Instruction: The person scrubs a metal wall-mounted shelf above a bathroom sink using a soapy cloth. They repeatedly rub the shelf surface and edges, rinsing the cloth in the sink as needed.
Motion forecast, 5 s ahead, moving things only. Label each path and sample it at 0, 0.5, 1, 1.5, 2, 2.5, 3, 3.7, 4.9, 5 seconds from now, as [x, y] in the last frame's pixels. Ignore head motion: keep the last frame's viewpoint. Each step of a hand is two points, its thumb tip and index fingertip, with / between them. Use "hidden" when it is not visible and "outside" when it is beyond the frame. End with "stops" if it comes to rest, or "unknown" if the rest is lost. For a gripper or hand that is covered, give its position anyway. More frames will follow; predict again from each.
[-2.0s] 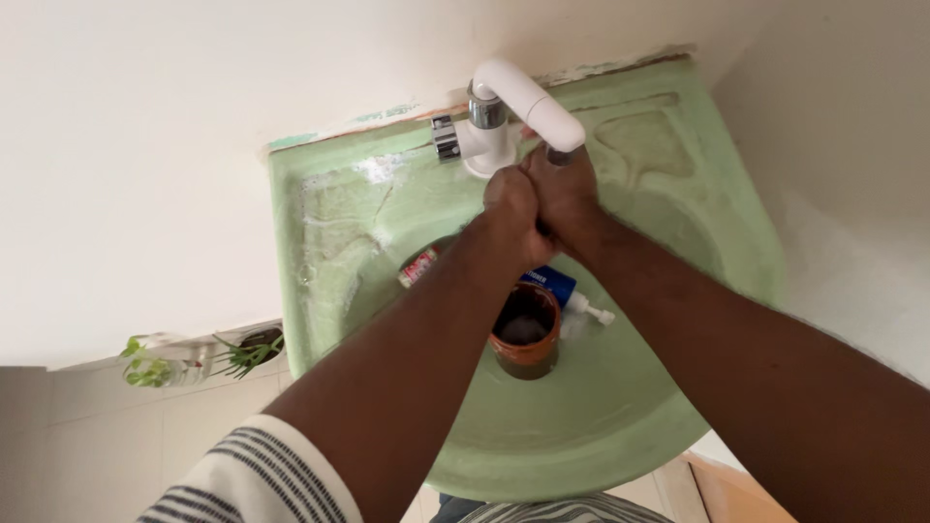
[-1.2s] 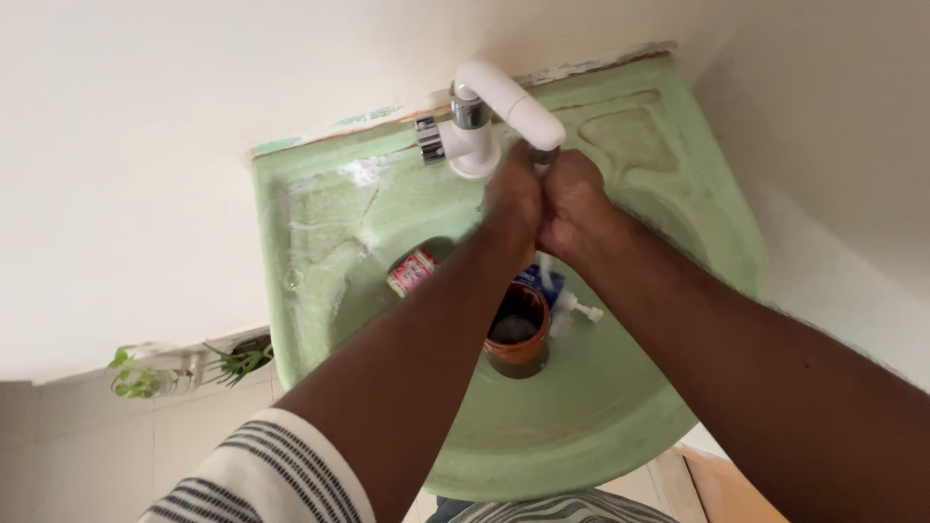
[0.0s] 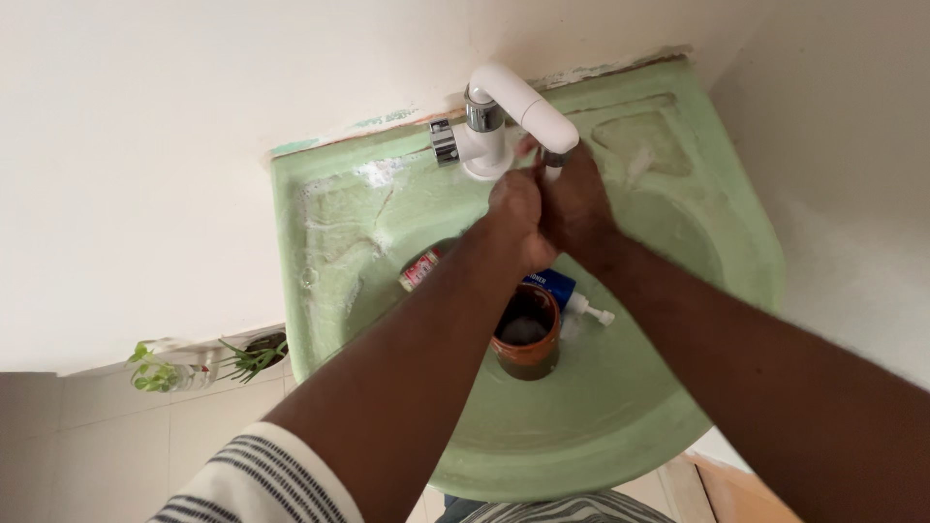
chrome tap knob: [443, 141] [443, 141] [443, 141] [443, 141] [443, 141] [443, 141] [438, 137] [473, 152] stops
left hand: [534, 164]/[567, 171] [554, 154]/[566, 143] [527, 160]/[554, 171] [552, 172]/[553, 156] [527, 163]/[557, 170] [555, 168]/[567, 160] [457, 163]/[447, 114] [510, 188]/[486, 168] [508, 309]/[520, 293] [529, 289]/[521, 285]
right hand: [534, 160]/[531, 149] [553, 149]/[518, 162] [532, 171]/[528, 153] [545, 160]/[513, 161] [524, 169]/[530, 151] [552, 181]/[512, 179] [524, 167]/[530, 184] [553, 208]/[546, 220] [555, 311]/[573, 299] [549, 296]/[557, 291]

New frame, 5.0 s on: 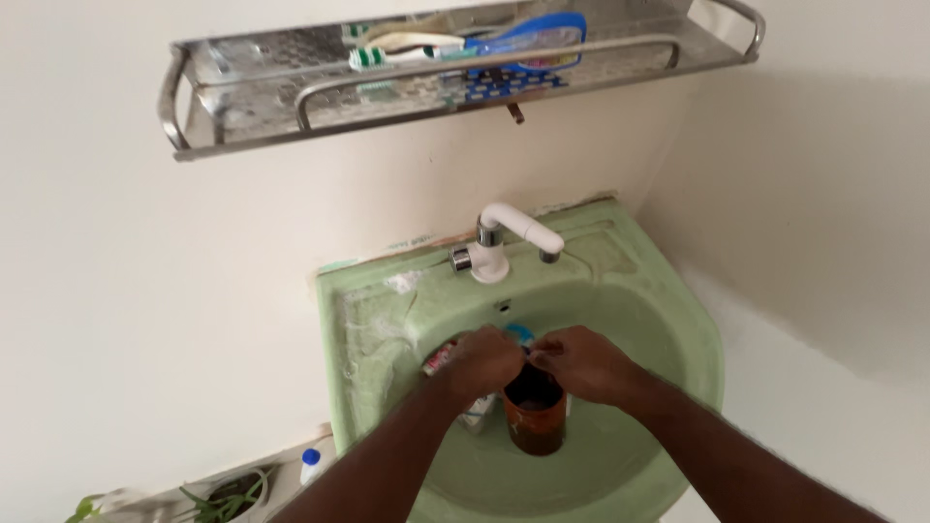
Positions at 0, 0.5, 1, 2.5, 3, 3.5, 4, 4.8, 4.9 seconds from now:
small peach cloth: hidden hidden hidden [416, 310] [377, 322] [363, 303] [367, 320] [368, 314] [368, 303]
left hand: [510, 364]/[502, 363] [529, 309]/[527, 330] [549, 287]/[564, 313] [419, 314]/[409, 309] [362, 321]/[360, 312] [352, 311]/[352, 303] [344, 306]/[343, 302] [331, 310]/[330, 303] [335, 311]/[334, 304]
right hand: [533, 356]/[536, 356] [539, 306]/[518, 328] [529, 272]/[510, 298] [415, 319]/[417, 307] [389, 319]/[390, 312] [375, 319]/[367, 311] [385, 329]/[373, 328] [389, 313]/[373, 306] [389, 302]/[368, 292]

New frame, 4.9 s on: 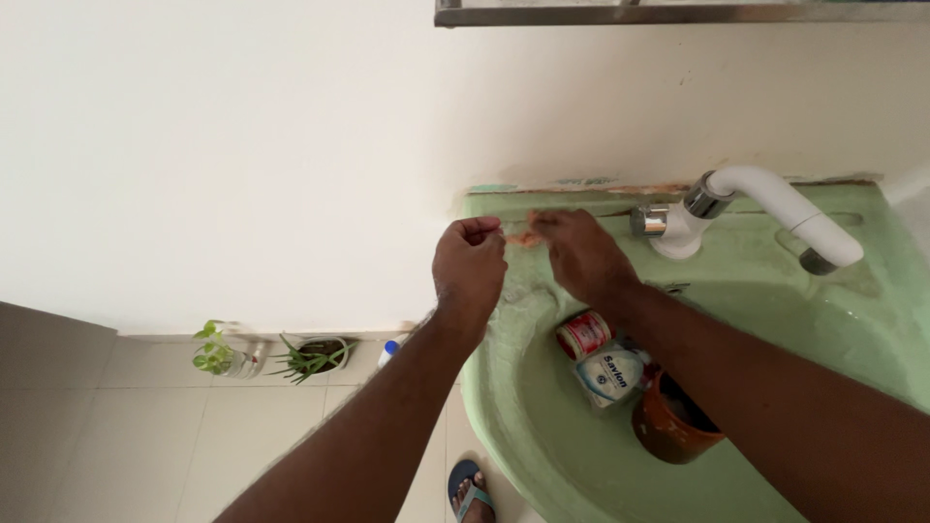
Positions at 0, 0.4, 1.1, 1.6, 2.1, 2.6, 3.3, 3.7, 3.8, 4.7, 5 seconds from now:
small peach cloth: [527, 235] [532, 248] [539, 242] [528, 251] [518, 259] [526, 268] [516, 262] [522, 264] [532, 263] stops
left hand: [499, 237]/[497, 228] [498, 238]/[497, 230] [499, 241]/[499, 233] [497, 238]/[497, 229] [493, 237]/[493, 228] [491, 240]/[491, 232] [487, 239]/[489, 229] [503, 258]/[504, 238] [523, 278]/[525, 246] [520, 272]/[519, 258] [520, 282]/[511, 259]
right hand: [555, 242]/[531, 222] [558, 250]/[529, 227] [549, 245]/[533, 238] [520, 286]/[509, 275] [531, 268]/[529, 253] [532, 265]/[537, 253] [542, 268]/[526, 259] [544, 285]/[517, 256] [542, 275]/[531, 253] stops

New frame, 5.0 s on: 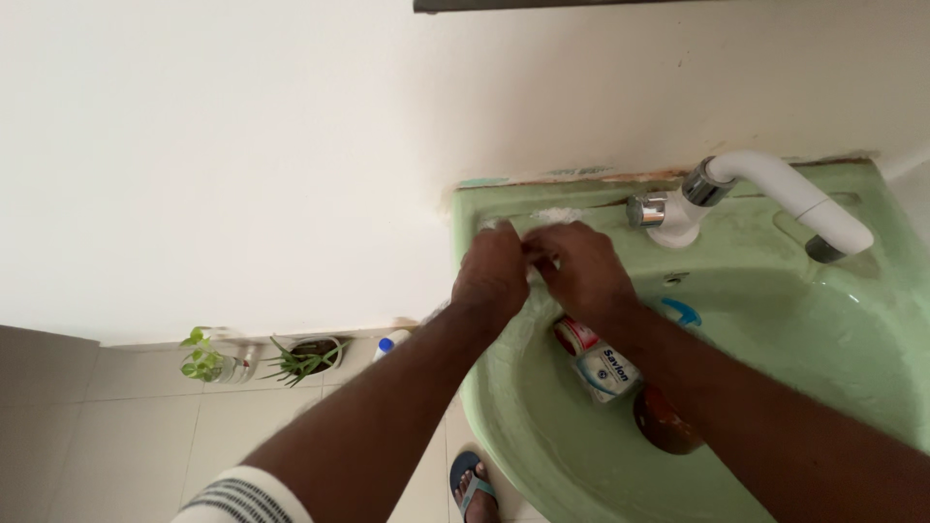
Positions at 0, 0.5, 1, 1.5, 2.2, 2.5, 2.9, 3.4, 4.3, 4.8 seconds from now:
small peach cloth: [533, 259] [529, 265] [534, 259] [530, 265] [512, 268] [502, 286] [504, 293] [516, 252] [497, 278] [514, 263]
left hand: [516, 274]/[507, 251] [511, 268]/[505, 248] [531, 272]/[511, 240] [517, 277]/[503, 238] [471, 232]/[471, 215] [466, 225]/[471, 209] [470, 220]/[475, 209] [477, 229]/[477, 216] [469, 238]/[471, 226] [493, 255]/[493, 247]
right hand: [540, 263]/[529, 248] [535, 269]/[532, 248] [551, 271]/[533, 265] [539, 271]/[528, 266] [522, 270]/[516, 274] [517, 298]/[494, 285] [520, 297]/[494, 288] [541, 266]/[510, 232] [501, 296]/[491, 260] [519, 274]/[510, 253]

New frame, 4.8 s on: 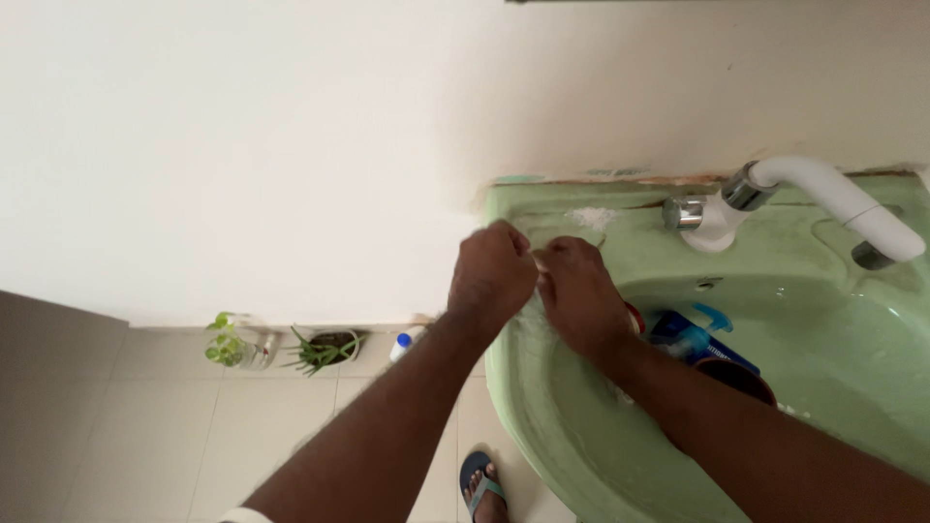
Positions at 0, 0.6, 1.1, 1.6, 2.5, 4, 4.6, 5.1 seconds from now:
small peach cloth: [541, 267] hidden hidden [846, 284] [844, 289] [720, 325] [737, 329] [853, 289]
bunch of toothbrushes and blue toothpaste tube: hidden hidden outside outside outside [796, 343] [749, 357] [766, 378]
left hand: [521, 259]/[520, 250] [592, 236]/[652, 247] [782, 229]/[842, 243] [808, 243]/[868, 251] [812, 247]/[862, 254] [706, 293]/[725, 297] [723, 293]/[742, 298] outside
right hand: [545, 279]/[536, 257] [629, 272]/[605, 258] [852, 249]/[792, 218] outside outside [750, 349]/[759, 336] [729, 377]/[746, 340] outside

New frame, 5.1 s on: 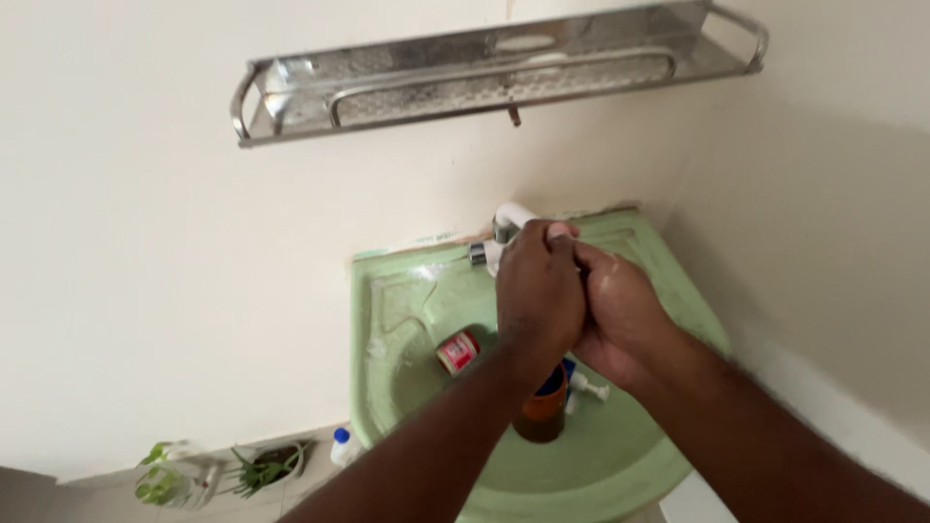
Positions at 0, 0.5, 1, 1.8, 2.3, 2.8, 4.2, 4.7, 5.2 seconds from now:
small peach cloth: [502, 291] [530, 234] [571, 150] [554, 161] [504, 217] [490, 252] [573, 69] [570, 73] [594, 76]
white oval soap bar: [543, 60] [543, 60] [539, 69] [522, 47] [597, 288] [537, 251] stops
left hand: [554, 229]/[565, 235] [535, 142]/[593, 140] [563, 103]/[571, 115] [544, 126]/[554, 136] [497, 184]/[505, 195] [484, 227]/[487, 214] [488, 125]/[492, 119] [473, 108]/[475, 76] [458, 101]/[474, 88]
right hand: [566, 243]/[527, 246] [549, 122]/[547, 165] [550, 69]/[547, 45] [532, 60]/[511, 36] [600, 303]/[606, 327] [572, 277]/[556, 288] [570, 77]/[568, 59] [559, 77]/[574, 67] [586, 88]/[605, 67]

